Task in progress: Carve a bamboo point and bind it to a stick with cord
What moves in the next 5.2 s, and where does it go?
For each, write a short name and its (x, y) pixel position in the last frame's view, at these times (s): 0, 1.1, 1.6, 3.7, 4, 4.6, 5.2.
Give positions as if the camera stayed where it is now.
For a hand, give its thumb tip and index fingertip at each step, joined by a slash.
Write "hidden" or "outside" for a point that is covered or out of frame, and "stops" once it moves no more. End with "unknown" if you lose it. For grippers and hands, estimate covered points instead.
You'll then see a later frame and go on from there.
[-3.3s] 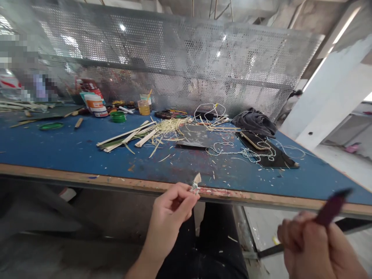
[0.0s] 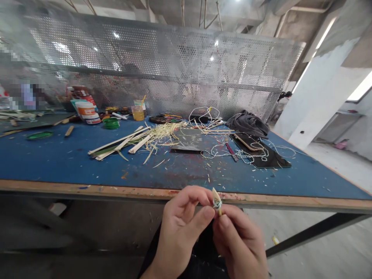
bamboo stick with cord-bound point: (219, 211) (206, 211) (201, 217) (199, 232) (202, 227) (193, 218) (194, 212)
left hand: (215, 207)/(211, 212) (205, 195)/(207, 188) (189, 196)/(196, 202) (191, 224)/(195, 234) (194, 217)/(197, 229) (188, 204)/(192, 211) (191, 197)/(190, 209)
right hand: (217, 216)/(208, 214) (209, 213)/(199, 228) (201, 226)/(193, 226) (200, 237)/(190, 234) (200, 232)/(189, 231) (189, 221)/(183, 236) (190, 214)/(184, 226)

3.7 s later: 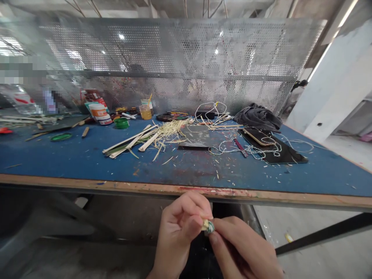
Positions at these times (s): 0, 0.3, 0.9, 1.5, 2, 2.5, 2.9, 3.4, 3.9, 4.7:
bamboo stick with cord-bound point: (210, 228) (212, 223) (202, 213) (203, 207) (205, 201) (199, 214) (201, 212) (202, 214) stops
left hand: (201, 219)/(205, 229) (204, 213)/(207, 224) (197, 199)/(202, 206) (200, 193)/(199, 205) (207, 197)/(207, 197) (189, 187)/(193, 193) (198, 200)/(202, 203) (200, 203)/(202, 207) (199, 204)/(200, 208) (199, 205)/(202, 211)
right hand: (211, 232)/(201, 229) (210, 227)/(200, 226) (199, 216)/(193, 231) (200, 210)/(194, 220) (201, 203)/(192, 214) (201, 220)/(189, 228) (196, 215)/(184, 209) (197, 215)/(191, 237) (197, 217)/(205, 247) (198, 213)/(206, 249)

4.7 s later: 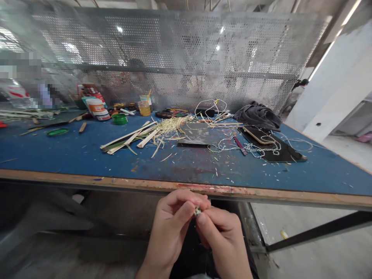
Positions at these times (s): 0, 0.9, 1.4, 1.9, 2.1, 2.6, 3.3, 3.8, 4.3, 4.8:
bamboo stick with cord-bound point: (198, 212) (203, 230) (208, 211) (217, 177) (219, 176) (216, 172) (214, 176) (193, 171) (173, 150) hidden
left hand: (197, 202)/(200, 208) (190, 190)/(194, 194) (174, 173)/(181, 165) (221, 218)/(215, 231) (213, 211)/(210, 231) (211, 209)/(213, 220) (207, 210)/(208, 213) (194, 197)/(196, 202) (176, 180)/(175, 160) (217, 137)/(217, 133)
right hand: (196, 210)/(204, 246) (196, 213)/(186, 217) (205, 214)/(197, 220) (216, 181)/(209, 184) (230, 161)/(222, 166) (213, 178)/(209, 182) (210, 180)/(208, 188) (202, 189)/(205, 199) (228, 147)/(230, 153) (209, 136)/(207, 132)

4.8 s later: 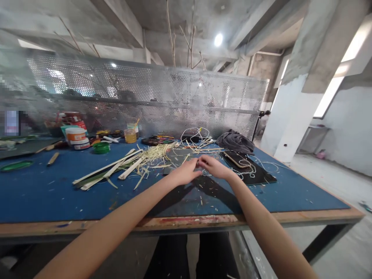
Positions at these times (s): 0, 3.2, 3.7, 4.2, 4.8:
maroon craft knife: hidden hidden (195, 169) (206, 155) (199, 153)
right hand: (195, 166)/(194, 161) (223, 153)/(225, 148) (202, 168)/(201, 163) (207, 156)/(207, 151) (199, 158)/(199, 152)

